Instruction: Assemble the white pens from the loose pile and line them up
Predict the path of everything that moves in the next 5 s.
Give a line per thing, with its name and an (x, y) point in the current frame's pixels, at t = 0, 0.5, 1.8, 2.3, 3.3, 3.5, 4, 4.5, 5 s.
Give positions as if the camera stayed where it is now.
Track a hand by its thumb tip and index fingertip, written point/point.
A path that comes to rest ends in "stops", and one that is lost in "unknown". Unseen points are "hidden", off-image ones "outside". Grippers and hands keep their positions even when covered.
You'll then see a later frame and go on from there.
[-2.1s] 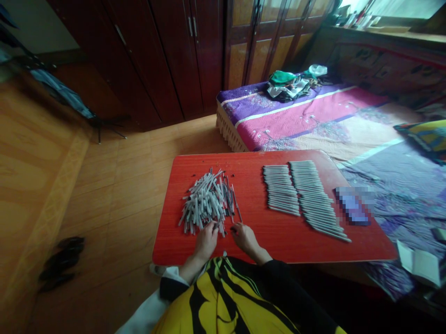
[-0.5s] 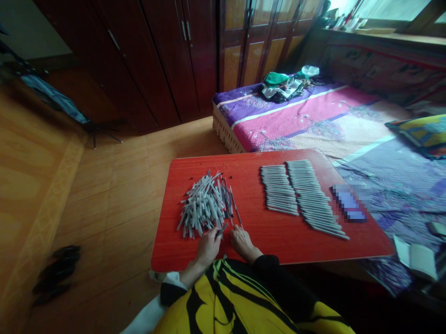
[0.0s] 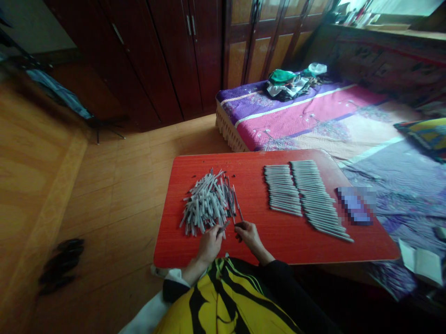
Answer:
white pen: (220, 230) (227, 231) (229, 232) (230, 232) (231, 234) stops
left hand: (221, 232)/(225, 231) (226, 235)/(230, 234) (228, 236)/(230, 236) (229, 235)/(229, 236) (228, 237)/(230, 237) (228, 237)/(229, 238) stops
right hand: (237, 227)/(234, 227) (244, 225)/(243, 223) (240, 227)/(239, 227) (241, 227)/(239, 223) (242, 226)/(242, 231) (242, 227)/(240, 231) (242, 227)/(240, 231) (242, 228)/(241, 233) (241, 229)/(241, 235)

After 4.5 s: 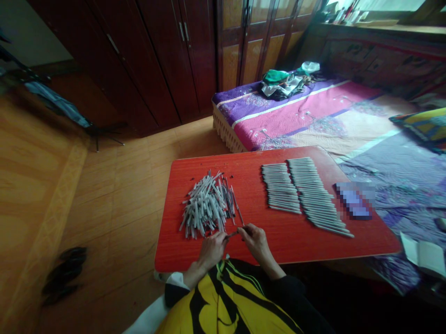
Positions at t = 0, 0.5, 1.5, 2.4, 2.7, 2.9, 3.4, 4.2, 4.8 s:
white pen: (229, 236) (229, 236) (211, 241) (215, 233) (209, 230) (212, 218) (233, 221) (235, 230) (248, 242)
left hand: (227, 239)/(229, 239) (226, 241)/(228, 241) (212, 243)/(214, 241) (217, 236)/(219, 233) (215, 226)/(214, 224) (215, 216)/(213, 215) (233, 219)/(231, 218) (235, 227)/(233, 224) (256, 240)/(249, 239)
right hand: (239, 228)/(240, 233) (239, 229)/(239, 235) (226, 216)/(225, 213) (226, 217)/(226, 212) (231, 212)/(230, 213) (240, 216)/(237, 217) (256, 230)/(253, 225) (255, 240)/(251, 235) (272, 253)/(265, 250)

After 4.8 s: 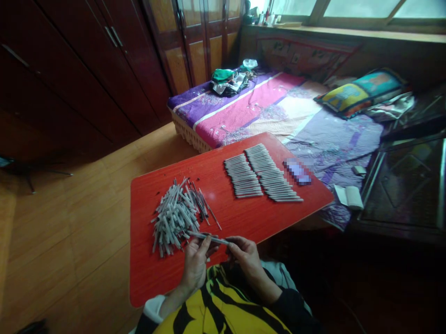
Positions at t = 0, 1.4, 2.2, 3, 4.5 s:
white pen: (210, 239) (250, 200) stops
white pen: hidden hidden hidden (168, 250) (179, 240)
left hand: (212, 236)/(210, 237) (218, 239)/(214, 237) (189, 243)/(187, 242) (174, 243)/(173, 241) (181, 234)/(181, 236)
right hand: (228, 243)/(226, 241) (261, 199)/(258, 201) (239, 212)/(240, 212) (194, 222)/(197, 220) (209, 227)/(210, 230)

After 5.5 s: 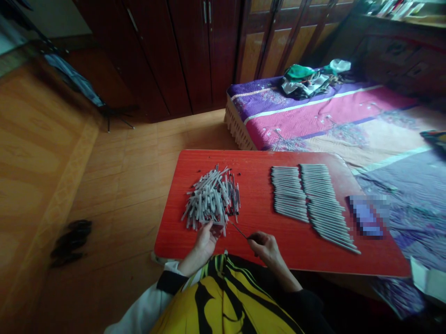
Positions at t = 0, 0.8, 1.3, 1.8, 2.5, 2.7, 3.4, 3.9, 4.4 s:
white pen: hidden (215, 223) (218, 227) (218, 228) (219, 228) (219, 227) (232, 227) stops
right hand: (250, 240)/(247, 242) (252, 241)/(248, 244) (246, 234)/(243, 237) (244, 218)/(242, 218) (240, 213)/(241, 214) (241, 214)/(242, 215) (253, 232)/(252, 229) (248, 231)/(248, 228) (248, 231)/(247, 230)

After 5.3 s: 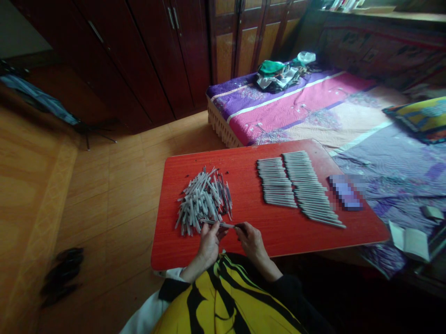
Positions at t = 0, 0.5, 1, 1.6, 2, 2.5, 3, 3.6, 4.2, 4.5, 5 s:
white pen: (220, 224) (221, 223) (221, 224) (221, 224) (221, 224) (221, 224) (221, 226) (227, 228) (233, 232) (237, 233) (251, 238)
left hand: (221, 221)/(216, 221) (221, 220)/(218, 220) (222, 222)/(218, 221) (221, 221)/(218, 221) (221, 222)/(217, 222) (221, 222)/(217, 221) (222, 223)/(218, 222) (227, 225)/(223, 224) (235, 230)/(231, 229) (240, 230)/(236, 231) (255, 237)/(248, 235)
right hand: (236, 227)/(235, 229) (237, 225)/(236, 228) (238, 223)/(238, 234) (238, 224)/(236, 230) (238, 224)/(237, 233) (236, 225)/(236, 232) (238, 225)/(238, 234) (242, 229)/(243, 237) (251, 233)/(249, 244) (256, 235)/(256, 247) (272, 240)/(268, 255)

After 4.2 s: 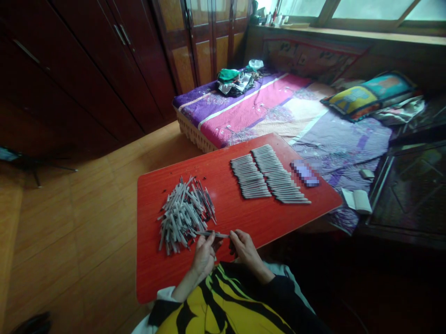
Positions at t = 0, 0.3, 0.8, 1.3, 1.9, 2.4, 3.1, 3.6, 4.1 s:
white pen: (214, 235) (218, 235) (232, 236) (235, 234) (261, 200) (258, 198) stops
left hand: (216, 232)/(212, 233) (220, 232)/(216, 233) (235, 234)/(229, 233) (239, 232)/(234, 231) (226, 234)/(224, 231) (221, 235)/(219, 233) (213, 240)/(211, 237) (221, 233)/(218, 229) (202, 230)/(201, 231)
right hand: (230, 231)/(231, 242) (235, 231)/(237, 243) (249, 232)/(249, 248) (252, 229)/(252, 239) (273, 199)/(273, 203) (269, 201)/(270, 200) (264, 198)/(265, 199) (250, 208)/(250, 210) (214, 221)/(212, 221)

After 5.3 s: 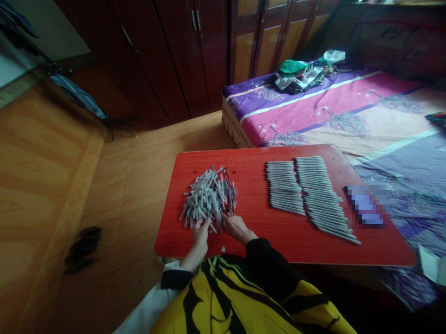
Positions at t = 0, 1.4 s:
white pen barrel: (208, 223) (219, 217)
left hand: (211, 217)/(209, 218) (221, 216)/(219, 214)
right hand: (227, 223)/(224, 219) (234, 226)/(231, 227)

